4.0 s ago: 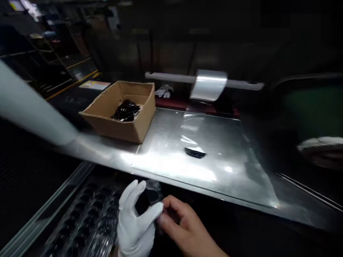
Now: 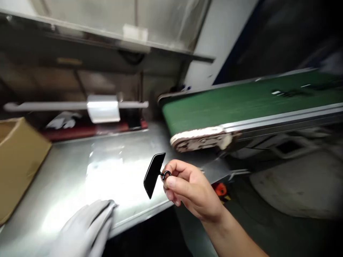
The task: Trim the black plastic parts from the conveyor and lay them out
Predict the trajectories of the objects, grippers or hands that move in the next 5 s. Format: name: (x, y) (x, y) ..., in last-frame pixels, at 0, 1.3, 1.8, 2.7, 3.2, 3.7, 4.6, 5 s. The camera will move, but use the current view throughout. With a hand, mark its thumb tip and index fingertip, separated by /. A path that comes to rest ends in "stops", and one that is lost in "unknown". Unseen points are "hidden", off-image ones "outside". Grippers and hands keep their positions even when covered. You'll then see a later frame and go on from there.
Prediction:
glossy black plastic part: (154, 174) outside outside outside outside outside outside outside
black ring-shaped plastic sprue: (166, 176) outside outside outside hidden hidden hidden hidden
left hand: (116, 220)/(118, 206) outside/(125, 255) unknown
right hand: (165, 180)/(168, 180) outside unknown

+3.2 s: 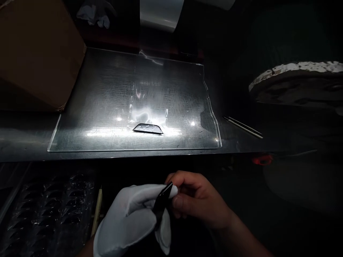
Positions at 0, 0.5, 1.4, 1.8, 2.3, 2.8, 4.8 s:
glossy black plastic part: (163, 200) (169, 220) (144, 192) (157, 192) (150, 202) (153, 190) hidden
left hand: (162, 208)/(178, 186) (168, 228)/(179, 212) (138, 179)/(158, 176) (129, 175)/(156, 175) (140, 206)/(156, 181) (166, 194)/(163, 180) unknown
right hand: (172, 205)/(169, 197) (177, 215)/(174, 205) (151, 180)/(160, 194) (169, 190)/(167, 183) (169, 202)/(162, 198) (161, 192)/(166, 190) unknown

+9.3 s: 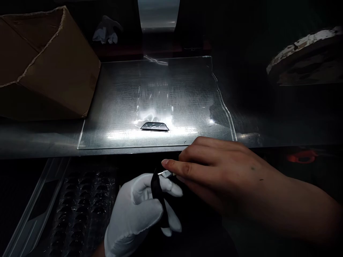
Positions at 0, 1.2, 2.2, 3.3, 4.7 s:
glossy black plastic part: (159, 197) (161, 194) (135, 171) (140, 171) (128, 195)
slim metal trimming knife: (169, 174) (171, 169) (168, 176) (167, 179) (183, 175)
left hand: (164, 198)/(176, 191) (167, 189)/(180, 189) (131, 169)/(137, 158) (144, 167)/(144, 158) (129, 201)/(134, 177)
right hand: (181, 180)/(164, 163) (184, 172)/(168, 159) (177, 180)/(173, 182) (180, 182)/(185, 190) (189, 183)/(178, 184)

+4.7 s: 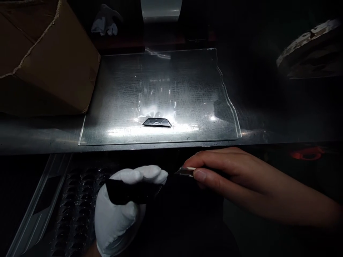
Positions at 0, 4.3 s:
glossy black plastic part: (133, 192) (178, 195)
slim metal trimming knife: (189, 172) (188, 158)
left hand: (134, 198)/(139, 174) (185, 184)/(203, 210)
right hand: (194, 179)/(183, 181) (218, 150)/(195, 152)

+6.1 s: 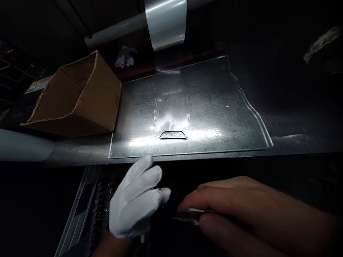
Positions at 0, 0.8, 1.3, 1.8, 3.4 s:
slim metal trimming knife: (192, 216) (172, 236) (175, 236) (173, 233) (268, 105)
right hand: (208, 223)/(179, 204) (179, 240)/outside (184, 237)/(183, 254) (184, 236)/outside (276, 106)/(268, 101)

